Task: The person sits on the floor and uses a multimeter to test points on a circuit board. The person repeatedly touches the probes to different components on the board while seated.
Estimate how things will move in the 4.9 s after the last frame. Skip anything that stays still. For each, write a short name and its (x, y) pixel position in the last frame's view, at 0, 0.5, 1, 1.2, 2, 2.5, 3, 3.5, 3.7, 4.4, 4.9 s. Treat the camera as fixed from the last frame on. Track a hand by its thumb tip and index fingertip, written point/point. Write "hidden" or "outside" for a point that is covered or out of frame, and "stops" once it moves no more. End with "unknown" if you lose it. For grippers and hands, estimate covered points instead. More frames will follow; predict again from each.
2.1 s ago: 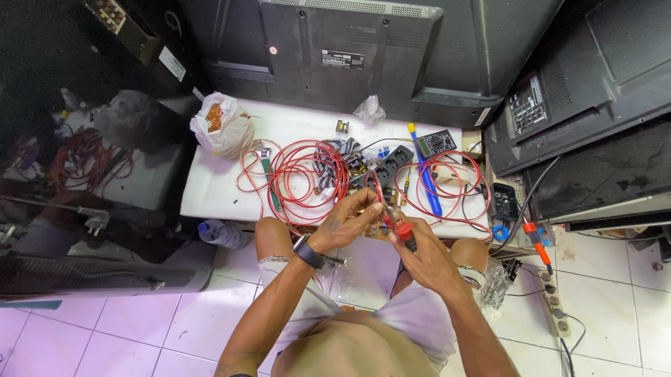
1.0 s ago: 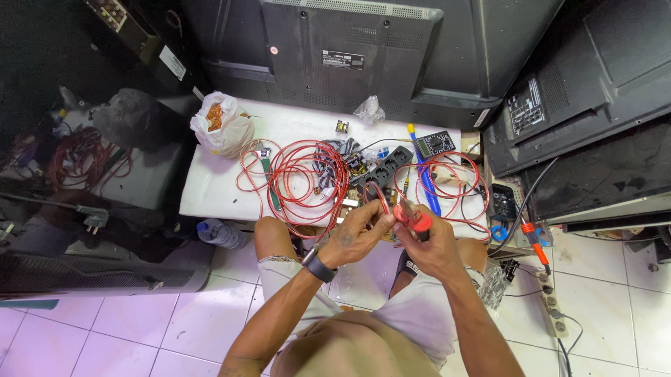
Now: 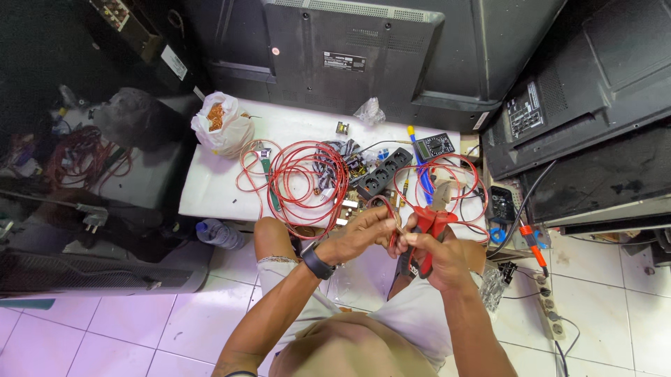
red-handled wire cutters: (432, 221) (419, 231) (406, 242) (402, 240) (401, 233) (400, 232) (401, 234) (401, 229) (399, 225) (409, 229) (403, 232)
red speaker wire: (390, 209) (375, 199) (376, 200) (376, 200) (371, 195) (367, 199) (366, 197) (369, 196) (369, 189) (376, 193) (379, 196)
left hand: (399, 221)/(403, 231) (376, 199)/(380, 199) (374, 194)/(378, 193) (376, 197)/(380, 195) (381, 204)/(384, 201) (374, 203)/(379, 200) (375, 206)/(380, 202) (376, 203)/(381, 198) (382, 211)/(381, 209) (379, 211)/(379, 226) (387, 211)/(379, 225)
right hand: (407, 238)/(408, 224) (403, 236)/(414, 230) (398, 249)/(401, 227) (398, 247)/(401, 223) (393, 241)/(394, 219) (400, 252)/(401, 231) (392, 245)/(400, 244) (394, 234)/(400, 233) (393, 226)/(400, 222) (404, 238)/(404, 213) (396, 237)/(402, 211)

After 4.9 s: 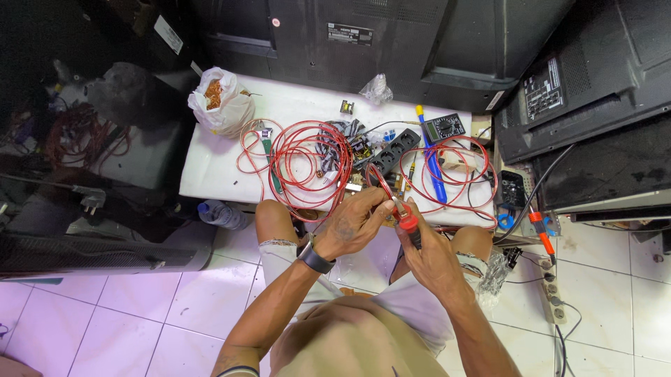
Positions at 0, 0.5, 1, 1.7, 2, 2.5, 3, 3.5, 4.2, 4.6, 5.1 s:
red-handled wire cutters: (408, 222) (409, 224) (410, 227) (413, 236) (422, 247) (425, 256) (394, 234) (366, 149) (405, 194) (435, 228) (442, 230)
red speaker wire: (384, 184) (384, 185) (384, 188) (396, 194) (379, 227) (390, 224) (333, 217) (358, 212) (378, 200) (401, 220) (405, 230)
left hand: (392, 201)/(383, 215) (396, 209)/(385, 216) (395, 209)/(386, 224) (408, 220)/(397, 231) (387, 246)/(369, 254) (380, 252)/(367, 255) (328, 234)/(323, 249) (340, 204)/(343, 224) (372, 192)/(374, 206) (401, 222)/(395, 212) (403, 232)/(405, 235)
right hand: (400, 228)/(408, 200) (401, 234)/(412, 203) (395, 232)/(404, 228) (396, 237)/(404, 239) (428, 259)/(430, 246) (429, 266)/(421, 242) (390, 248)/(390, 246) (371, 166)/(369, 139) (396, 189)/(384, 209) (408, 227)/(412, 224) (412, 232)/(420, 224)

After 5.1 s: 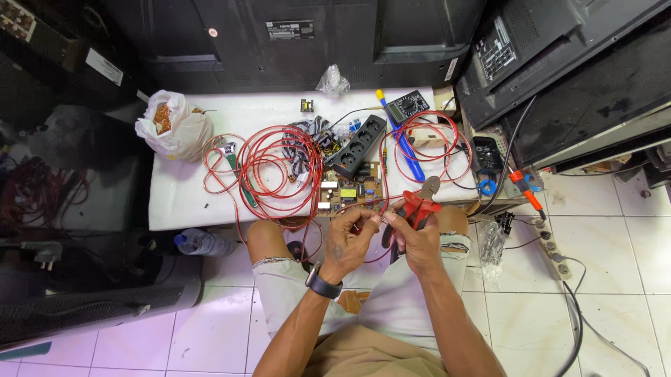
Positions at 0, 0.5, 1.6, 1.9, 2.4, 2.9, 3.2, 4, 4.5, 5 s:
red-handled wire cutters: (418, 206) (414, 195) (400, 225) (391, 222) (381, 205) (392, 214) (399, 216) (397, 216) (429, 230) (395, 210)
red speaker wire: (381, 214) (373, 206) (369, 222) (364, 225) (352, 211) (363, 217) (371, 217) (370, 197) (331, 168) (342, 206)
left hand: (379, 216)/(381, 219) (371, 214)/(374, 213) (366, 236)/(368, 246) (362, 232)/(361, 244) (349, 212)/(349, 214) (357, 225)/(359, 232) (366, 228)/(366, 237) (342, 186)/(343, 186) (191, 118)/(192, 112) (225, 173)/(236, 166)
right hand: (388, 214)/(396, 205) (383, 207)/(389, 197) (379, 234)/(381, 228) (368, 232)/(372, 225) (358, 216)/(362, 210) (369, 223)/(373, 216) (376, 223)/(379, 216) (382, 224)/(391, 224) (414, 234)/(422, 238) (370, 216)/(386, 218)

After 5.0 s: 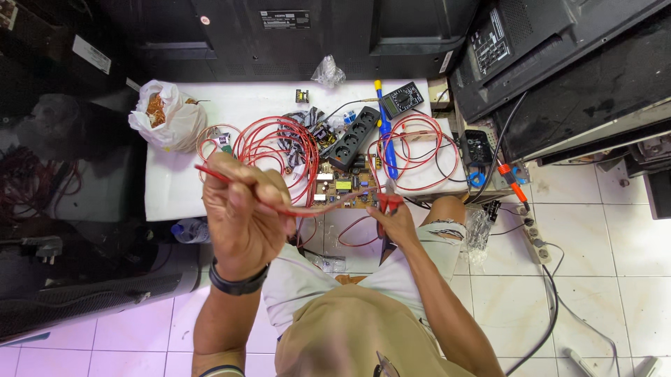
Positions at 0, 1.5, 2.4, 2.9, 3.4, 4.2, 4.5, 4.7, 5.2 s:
red-handled wire cutters: (389, 202) (604, 282) (430, 257) (401, 191) (417, 184) (413, 182) (396, 232) (396, 237) (412, 276)
red speaker wire: (341, 203) (519, 155) (373, 258) (384, 237) (364, 249) (390, 232) (392, 222) (393, 232) (397, 222)
left hand: (238, 188)/(246, 180) (355, 187)/(357, 192) (359, 168)/(363, 171) (367, 237)/(372, 243) (308, 265)/(316, 270) (367, 234)/(369, 239) (368, 214)/(371, 218) (364, 196)/(366, 196) (353, 187)/(352, 191)
right hand: (366, 208)/(380, 209) (632, 320)/(603, 295) (412, 267)/(414, 255) (399, 179)/(393, 184) (398, 174)/(403, 176) (396, 184)/(404, 179) (381, 236)/(386, 239) (385, 239)/(387, 250) (415, 286)/(415, 278)

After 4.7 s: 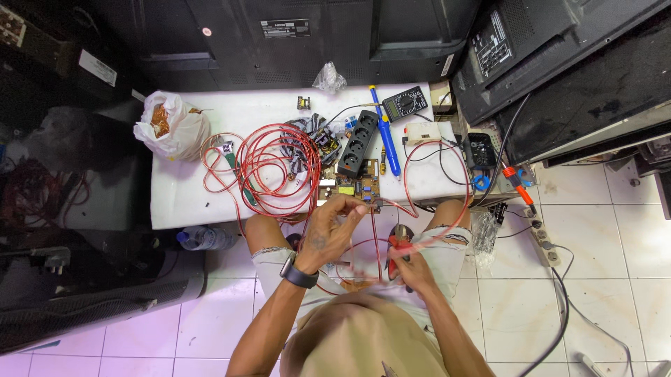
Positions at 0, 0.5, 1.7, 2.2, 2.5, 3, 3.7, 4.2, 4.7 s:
red-handled wire cutters: (398, 245) (415, 285) (383, 227) (380, 224) (376, 221) (379, 220) (378, 221) (379, 221) (387, 222)
red speaker wire: (393, 243) (398, 233) (358, 257) (357, 257) (355, 256) (357, 255) (355, 257) (355, 258) (360, 261)
left hand: (364, 207)/(366, 207) (353, 198)/(353, 201) (361, 209)/(357, 207) (359, 208)/(356, 206) (353, 204)/(350, 202) (357, 204)/(353, 200) (356, 204)/(355, 200) (358, 206)/(355, 199) (361, 206)/(360, 201)
right hand: (387, 248)/(390, 259) (419, 295)/(418, 286) (372, 234)/(384, 247) (370, 233)/(382, 242) (365, 230)/(377, 238) (369, 227)/(378, 233) (365, 226)/(374, 225) (364, 230)/(368, 224) (377, 228)/(384, 229)

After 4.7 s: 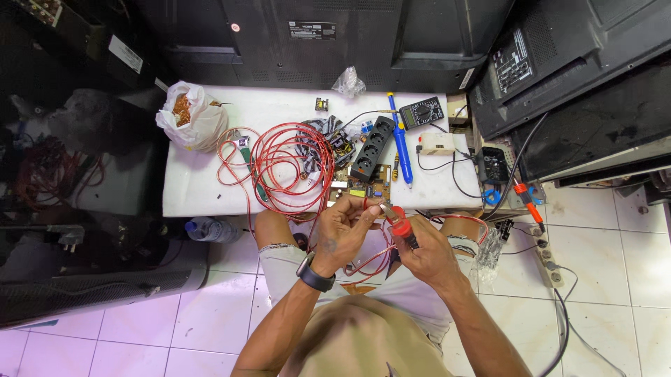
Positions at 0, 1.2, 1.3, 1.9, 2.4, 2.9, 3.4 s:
red-handled wire cutters: (401, 226) (475, 245) (477, 246) (454, 227) (447, 229) (448, 231) (441, 228)
red speaker wire: (372, 262) (448, 246) (451, 251) (404, 257) stops
left hand: (378, 208)/(376, 203) (460, 217)/(461, 218) (462, 218)/(464, 219) (433, 203)/(433, 200) (422, 202)/(425, 201) (424, 201)/(425, 207) (424, 202)/(422, 206)
right hand: (391, 231)/(398, 233) (466, 248)/(477, 255) (472, 248)/(477, 257) (443, 227)/(450, 237) (435, 230)/(444, 244) (434, 232)/(444, 248) (430, 226)/(437, 246)

